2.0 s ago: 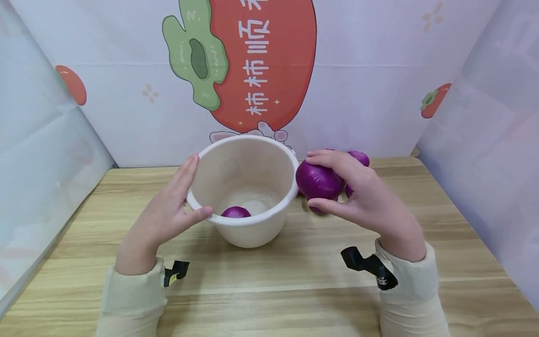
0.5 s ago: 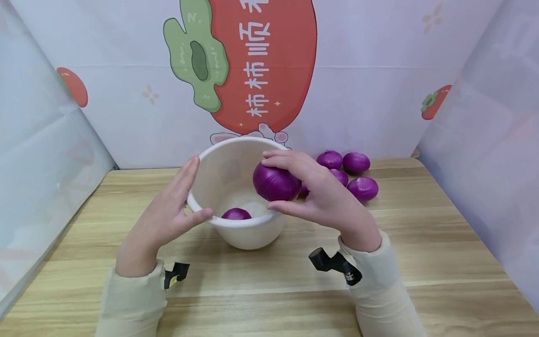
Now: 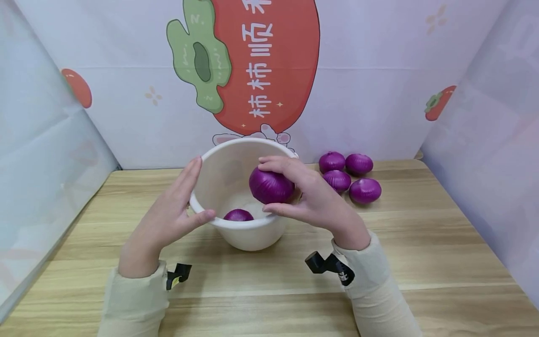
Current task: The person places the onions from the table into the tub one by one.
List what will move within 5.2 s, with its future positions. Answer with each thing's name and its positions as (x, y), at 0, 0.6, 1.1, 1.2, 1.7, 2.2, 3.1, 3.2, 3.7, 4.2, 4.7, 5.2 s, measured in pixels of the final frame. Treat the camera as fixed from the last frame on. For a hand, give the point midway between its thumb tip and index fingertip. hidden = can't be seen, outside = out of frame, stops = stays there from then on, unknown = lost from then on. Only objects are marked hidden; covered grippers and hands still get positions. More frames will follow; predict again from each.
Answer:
purple onion: (271, 184) (265, 203) (262, 216) stops
right hand: (261, 191) (260, 193) (270, 190) (272, 188) (271, 193) (280, 196) unknown

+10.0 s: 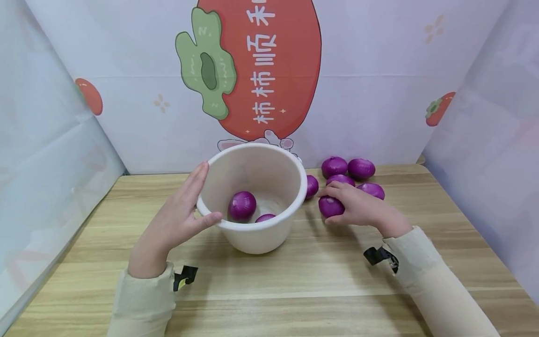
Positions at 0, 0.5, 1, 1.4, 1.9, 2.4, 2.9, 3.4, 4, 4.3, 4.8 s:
purple onion: (333, 205) (335, 203) (341, 199) (345, 195) (353, 189) (355, 185) (357, 183) (357, 183) (347, 183) (340, 183) (333, 181)
right hand: (323, 211) (325, 208) (331, 204) (335, 200) (341, 193) (340, 187) (342, 185) (342, 185) (332, 186) (325, 186) (317, 185)

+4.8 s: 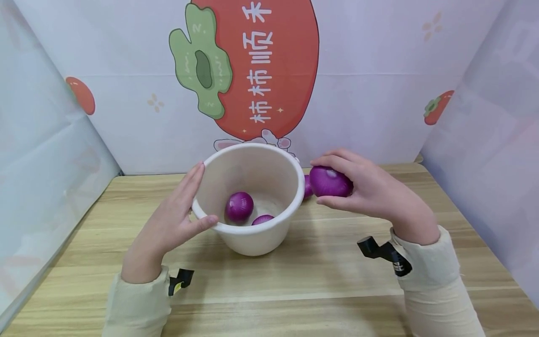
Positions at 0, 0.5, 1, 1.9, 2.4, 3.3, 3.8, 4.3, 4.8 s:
purple onion: (331, 182) (323, 177) (310, 176) (274, 183) (271, 199) (270, 205) stops
right hand: (315, 186) (307, 183) (295, 182) (259, 188) (259, 189) (262, 189) (270, 192) (274, 193) (281, 191)

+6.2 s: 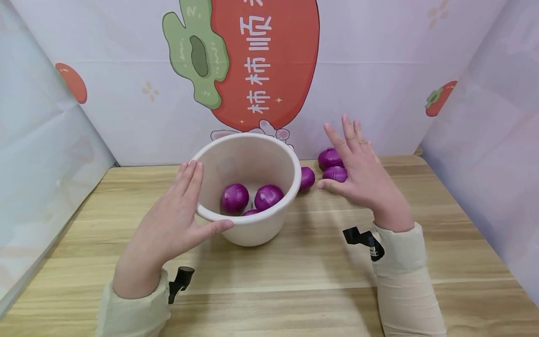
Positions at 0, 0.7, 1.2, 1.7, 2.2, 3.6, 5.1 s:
right hand: (322, 155) (337, 152) (344, 154) (349, 166) (350, 176) (350, 185) (353, 190)

